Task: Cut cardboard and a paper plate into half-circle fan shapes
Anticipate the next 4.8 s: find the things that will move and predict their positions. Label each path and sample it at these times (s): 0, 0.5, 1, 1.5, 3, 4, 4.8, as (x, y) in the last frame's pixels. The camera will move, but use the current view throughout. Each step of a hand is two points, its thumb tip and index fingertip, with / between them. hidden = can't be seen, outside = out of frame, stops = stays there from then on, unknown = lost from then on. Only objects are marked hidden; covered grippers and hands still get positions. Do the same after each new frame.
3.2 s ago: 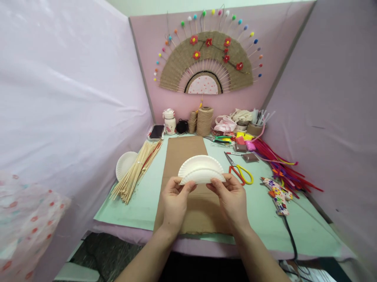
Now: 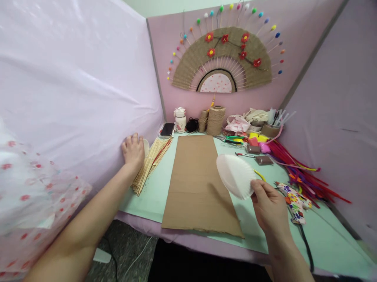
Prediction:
white paper plate: (236, 175) (233, 175) (218, 174) (203, 173) (213, 166) (211, 166) (211, 168)
left hand: (141, 144)/(143, 136) (137, 144)/(138, 136) (172, 158)/(169, 150) (197, 173)/(201, 168) (202, 175)/(202, 176) (205, 170)/(192, 162) (210, 174)/(195, 162)

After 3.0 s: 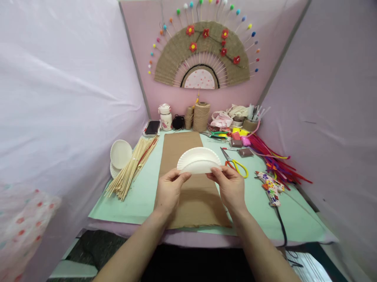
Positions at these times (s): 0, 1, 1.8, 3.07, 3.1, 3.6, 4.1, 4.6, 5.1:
white paper plate: (199, 162) (198, 163) (197, 165) (200, 165) (200, 165) (199, 165) (197, 165) (204, 166) (206, 167)
left hand: (189, 172)/(189, 173) (192, 168)/(179, 160) (197, 171)/(182, 160) (197, 172)/(191, 168) (197, 173)/(192, 168) (199, 173)/(194, 170) (191, 174)/(190, 172) (199, 174)/(194, 170) (195, 177)/(185, 171)
right hand: (212, 167)/(212, 169) (209, 164)/(219, 164) (199, 170)/(205, 164) (201, 171)/(206, 166) (202, 171)/(206, 166) (201, 171)/(206, 166) (213, 166)/(210, 167) (194, 175)/(194, 171) (201, 174)/(210, 179)

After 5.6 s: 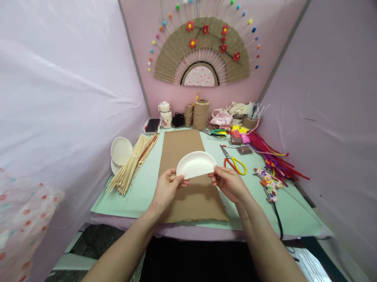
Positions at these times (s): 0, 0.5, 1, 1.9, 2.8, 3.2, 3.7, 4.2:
white paper plate: (196, 165) (199, 162) (203, 162) (199, 165) (182, 177) (175, 169) (170, 162) (174, 162)
scissors with red and yellow handles: (231, 161) (231, 161) (231, 161) (231, 161) (230, 158) (230, 161) (219, 193) (212, 205)
left hand: (188, 173)/(182, 172) (186, 170)/(179, 168) (198, 170)/(197, 175) (185, 176)/(189, 180) (183, 174)/(185, 169) (172, 164)/(175, 159) (157, 158)/(166, 153) (163, 156)/(167, 149)
right hand: (213, 167)/(210, 174) (205, 171)/(206, 176) (201, 171)/(201, 172) (216, 167)/(214, 175) (226, 166)/(227, 166) (233, 169)/(233, 168) (255, 201)/(207, 200) (244, 200)/(205, 218)

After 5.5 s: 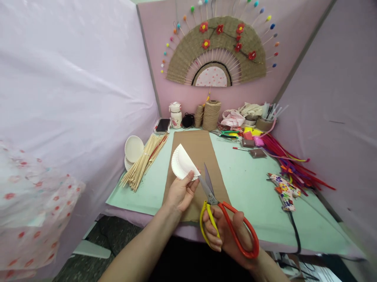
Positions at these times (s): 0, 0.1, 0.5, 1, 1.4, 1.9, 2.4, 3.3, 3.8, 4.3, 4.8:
white paper plate: (184, 164) (184, 164) (182, 164) (185, 165) (184, 165) (188, 165) (191, 168) (194, 172) (194, 173) (193, 174) (191, 179)
scissors with red and yellow handles: (219, 211) (218, 212) (217, 212) (219, 217) (219, 216) (219, 216) (220, 215) (220, 216) (220, 218) (219, 220) (216, 221)
left hand: (193, 171)/(192, 166) (193, 172)/(191, 166) (192, 173)/(190, 166) (195, 174)/(193, 168) (191, 172)/(194, 167) (188, 167)/(191, 163) (192, 171)/(194, 169) (197, 174)/(198, 172) (196, 175)/(198, 174) (189, 161)/(189, 160) (188, 168)/(189, 167)
right hand: (242, 210)/(209, 221) (238, 209)/(208, 221) (227, 210)/(210, 226) (226, 217)/(210, 228) (227, 215)/(210, 226) (235, 219)/(210, 228) (232, 216)/(210, 225) (229, 215)/(211, 226) (223, 215)/(211, 228) (224, 220)/(211, 231) (225, 221)/(208, 233)

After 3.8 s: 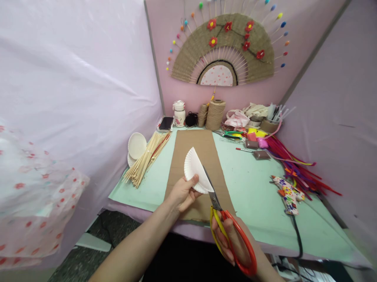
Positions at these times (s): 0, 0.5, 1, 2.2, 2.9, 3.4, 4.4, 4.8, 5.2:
white paper plate: (196, 172) (195, 173) (194, 178) (193, 180) (191, 183) (190, 180) (191, 185) (191, 186) (190, 190)
scissors with red and yellow handles: (222, 218) (221, 220) (218, 220) (218, 223) (217, 224) (216, 220) (216, 218) (219, 217) (222, 223)
left hand: (199, 174)/(201, 173) (192, 160)/(192, 158) (191, 166)/(192, 166) (176, 154)/(186, 154) (188, 162)/(188, 165) (189, 159)/(188, 161) (192, 161)/(195, 166) (195, 179)/(199, 169) (193, 186)/(197, 176)
right hand: (225, 215)/(213, 227) (227, 220)/(212, 231) (227, 221)/(210, 232) (225, 224)/(210, 236) (234, 231)/(207, 237) (234, 227)/(205, 232) (242, 219)/(206, 230) (245, 216)/(207, 228) (254, 225)/(213, 237)

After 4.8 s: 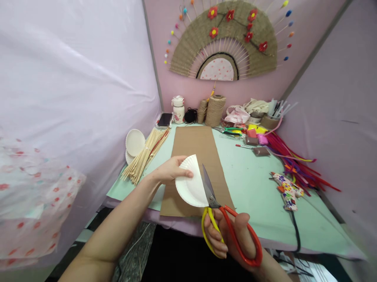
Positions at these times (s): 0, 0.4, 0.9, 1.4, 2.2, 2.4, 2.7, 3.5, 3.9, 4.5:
white paper plate: (191, 183) (189, 188) (191, 190) (195, 192) (191, 185) (189, 181) (184, 167) (183, 173) (196, 195) (203, 205)
scissors with red and yellow handles: (219, 215) (222, 221) (222, 221) (222, 219) (237, 219) (233, 224) (231, 229) (228, 229) (230, 224) (230, 219)
left hand: (195, 177)/(199, 166) (193, 183)/(197, 173) (195, 186)/(199, 175) (198, 188)/(202, 177) (192, 171)/(194, 169) (187, 159)/(189, 165) (179, 147)/(184, 153) (183, 150)/(186, 156) (198, 168)/(199, 177) (207, 188)/(209, 189)
right hand: (246, 214)/(207, 226) (256, 223)/(213, 234) (257, 221)/(215, 236) (254, 219)/(211, 231) (276, 222)/(231, 235) (271, 227)/(228, 241) (264, 229)/(227, 247) (257, 226)/(223, 248) (261, 222)/(224, 240) (255, 218)/(223, 234)

